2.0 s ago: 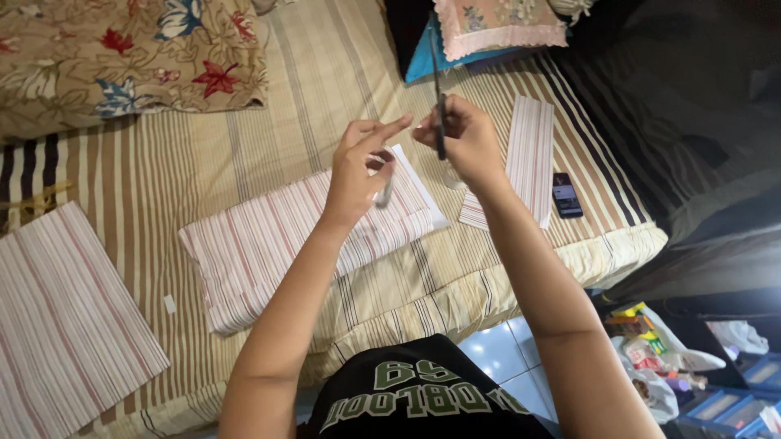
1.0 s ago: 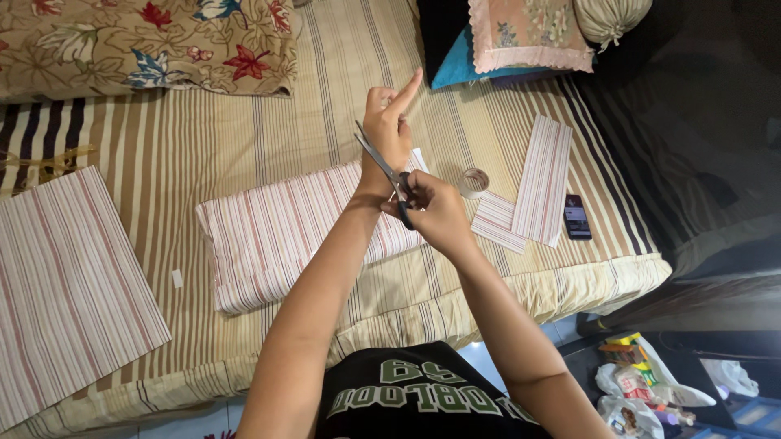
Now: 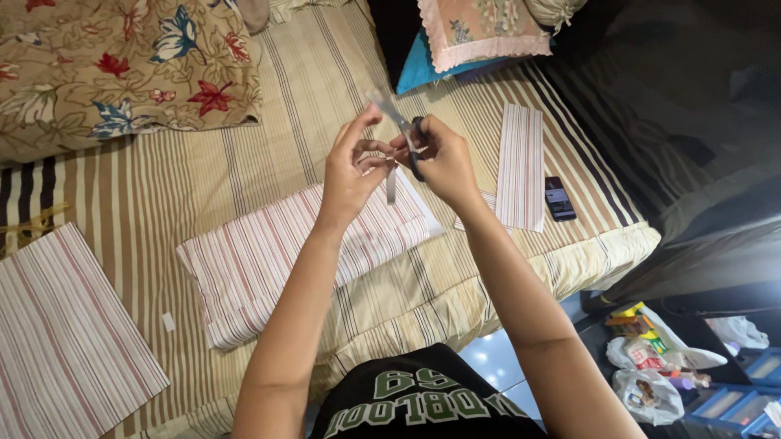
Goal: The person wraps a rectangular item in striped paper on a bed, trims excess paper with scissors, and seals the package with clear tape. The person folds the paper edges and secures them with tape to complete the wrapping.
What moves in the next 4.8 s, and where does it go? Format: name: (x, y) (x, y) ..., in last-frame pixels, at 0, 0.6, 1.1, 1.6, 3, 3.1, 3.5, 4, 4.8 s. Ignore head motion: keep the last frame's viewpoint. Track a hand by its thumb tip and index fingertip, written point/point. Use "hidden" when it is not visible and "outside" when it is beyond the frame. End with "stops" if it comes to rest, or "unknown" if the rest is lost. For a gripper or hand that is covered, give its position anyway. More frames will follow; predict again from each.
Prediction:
black-handled scissors: (406, 132) (397, 130) (411, 131) (408, 134) (448, 173) (441, 173) (444, 167) (482, 122) (416, 175)
thin roll of clear tape: (390, 184) (392, 186) (405, 183) (397, 186) (384, 197) (388, 198) (392, 202) (400, 202) (370, 172)
left hand: (394, 163)/(376, 106) (399, 165)/(376, 107) (405, 169)/(400, 147) (400, 170)/(400, 146) (389, 175)/(392, 145) (393, 178)/(398, 145) (399, 180)/(402, 138) (405, 181)/(403, 125) (372, 145)/(370, 93)
right hand: (398, 150)/(411, 143) (405, 153)/(411, 145) (398, 149)/(415, 145) (407, 150)/(421, 138) (470, 199)/(482, 180) (465, 197)/(476, 176) (471, 184)/(478, 168) (455, 152)/(467, 135) (395, 191)/(409, 176)

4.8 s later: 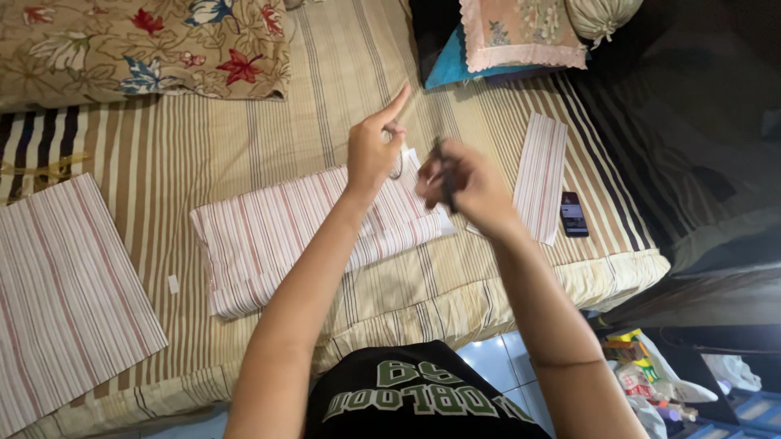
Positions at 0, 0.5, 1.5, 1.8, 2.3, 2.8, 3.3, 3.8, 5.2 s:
black-handled scissors: (445, 171) (392, 184) (461, 138) (456, 139) (470, 131) (481, 139) (470, 134) (443, 125) (496, 157)
thin roll of clear tape: (395, 163) (412, 145) (420, 183) (422, 189) (442, 192) (434, 191) (438, 194) (433, 194) (428, 185)
left hand: (401, 136)/(407, 83) (406, 119)/(408, 69) (426, 142)/(411, 85) (425, 140)/(406, 84) (435, 157)/(389, 82) (446, 171)/(385, 107) (445, 177)/(439, 139) (440, 181)/(438, 142) (436, 173)/(442, 123)
right hand: (422, 184)/(438, 171) (374, 216)/(395, 211) (419, 167)/(440, 137) (416, 164)/(430, 146) (430, 142)/(428, 142) (436, 146)/(437, 145) (436, 144)/(436, 146) (447, 149)/(454, 139) (517, 178)/(523, 167)

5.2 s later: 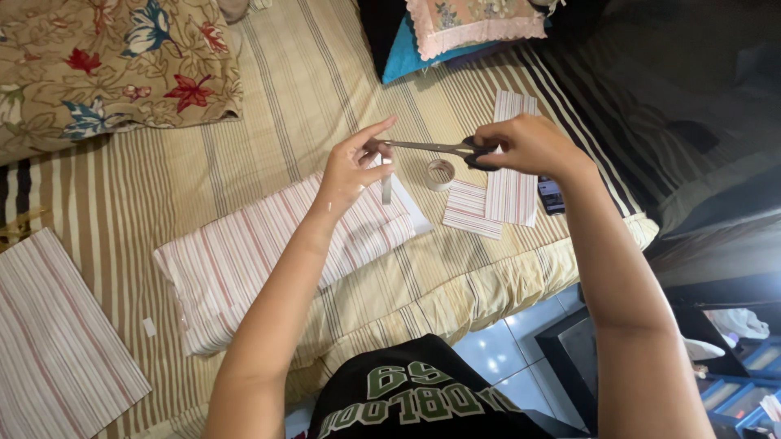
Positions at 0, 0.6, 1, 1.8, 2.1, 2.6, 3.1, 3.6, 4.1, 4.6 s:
black-handled scissors: (451, 149) (442, 229) (451, 237) stops
thin roll of clear tape: (387, 187) (423, 157) (447, 143) (470, 137) (472, 133) (473, 136) (468, 143) (464, 158) (446, 151) (438, 160)
left hand: (393, 172)/(391, 119) (422, 150)/(412, 107) (441, 131)/(432, 98) (463, 131)/(438, 67) (473, 137)/(446, 64) (464, 139)/(442, 59) (467, 147)/(448, 67) (466, 142)/(444, 67) (445, 138)/(423, 81) (407, 133)/(404, 89)
right hand: (479, 166)/(484, 152) (450, 225)/(455, 224) (431, 167)/(440, 122) (461, 114)/(461, 107) (460, 114)/(461, 105) (463, 116)/(461, 111) (465, 117)/(466, 111) (464, 139)/(461, 127) (456, 144)/(455, 135) (451, 154)/(450, 147)

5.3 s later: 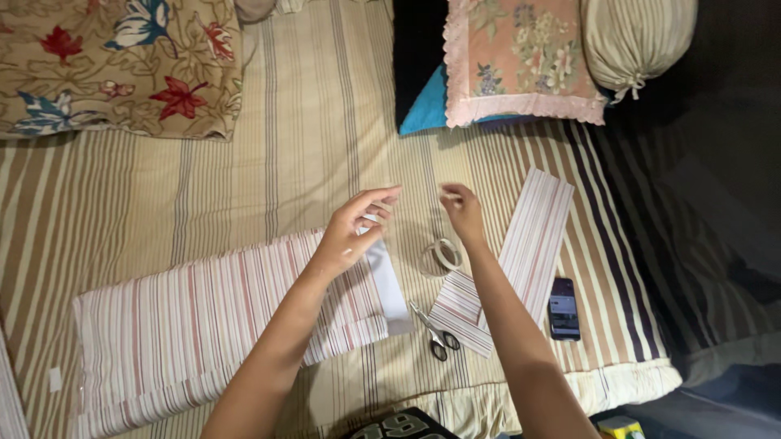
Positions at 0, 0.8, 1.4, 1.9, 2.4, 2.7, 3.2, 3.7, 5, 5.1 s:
package wrapped in striped paper: (232, 327) (232, 327) (232, 327) (232, 327) (232, 327) (232, 327) (232, 327) (244, 320) (220, 256) (187, 264)
left hand: (382, 231)/(396, 190) (346, 278)/(363, 242) (300, 327)/(320, 302) (284, 283)/(304, 254) (344, 258)/(355, 245) (355, 258)/(362, 247) (347, 263)/(353, 250) (323, 254)/(314, 232) (119, 188)/(175, 152) (76, 230)/(135, 174)
right hand: (440, 200)/(444, 187) (375, 232)/(375, 223) (331, 298)/(329, 274) (294, 379)/(305, 376) outside outside (189, 420)/(160, 339) (353, 358)/(360, 349) (180, 399)/(286, 345) (163, 413)/(275, 342)

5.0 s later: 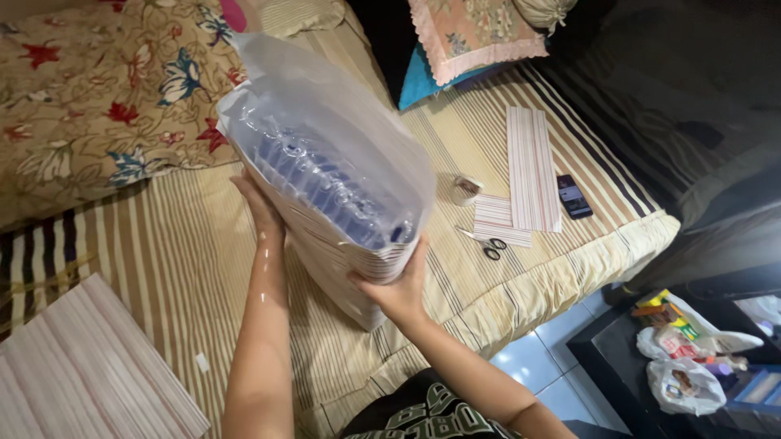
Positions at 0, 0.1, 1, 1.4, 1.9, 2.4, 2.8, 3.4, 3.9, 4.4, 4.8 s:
package wrapped in striped paper: (330, 195) (315, 197) (280, 226) (265, 220) (292, 219) (311, 212) (313, 211) (323, 213) (332, 234) (323, 234) (312, 222)
left hand: (235, 182)/(255, 157) (229, 203)/(242, 170) (159, 255)/(188, 224) (261, 287)/(156, 261) (246, 258)/(127, 224) (311, 169)/(278, 66) (308, 143)/(268, 97) (340, 142)/(303, 137) (303, 139)/(255, 78) (296, 154)/(246, 85) (345, 159)/(306, 153)
right hand: (349, 276)/(405, 222) (342, 287)/(399, 219) (307, 287)/(337, 231) (319, 153)/(296, 136) (353, 181)/(349, 149) (362, 173)/(355, 141) (359, 170)/(355, 138) (379, 154)/(370, 119) (257, 229)/(226, 211) (236, 256)/(240, 241) (411, 136)/(413, 126)

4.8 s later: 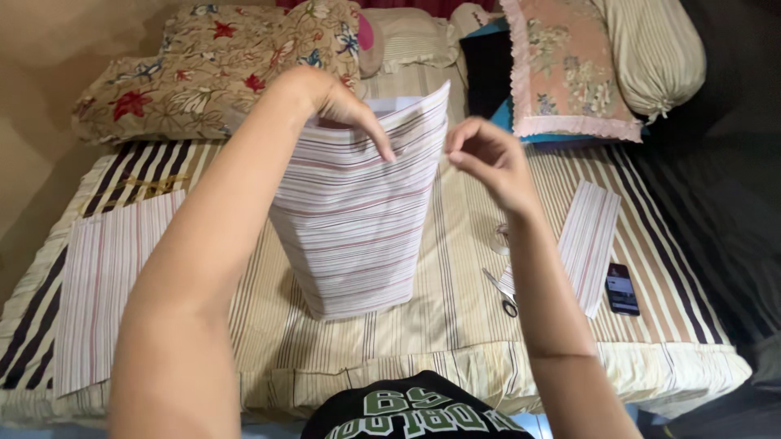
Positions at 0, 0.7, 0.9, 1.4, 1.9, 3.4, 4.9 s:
package wrapped in striped paper: (351, 205) (355, 201) (354, 204) (353, 205) (353, 207) (341, 225) (318, 222)
left hand: (390, 160)/(371, 155) (393, 144)/(380, 157) (396, 145)/(381, 158) (400, 146)/(383, 161) (397, 148)/(382, 157) (295, 175)/(308, 137) (281, 187)/(305, 156)
right hand: (448, 155)/(453, 148) (420, 159)/(424, 147) (414, 158)/(413, 146) (405, 160)/(404, 140) (397, 153)/(404, 94) (219, 117)/(204, 92) (223, 86)/(220, 79)

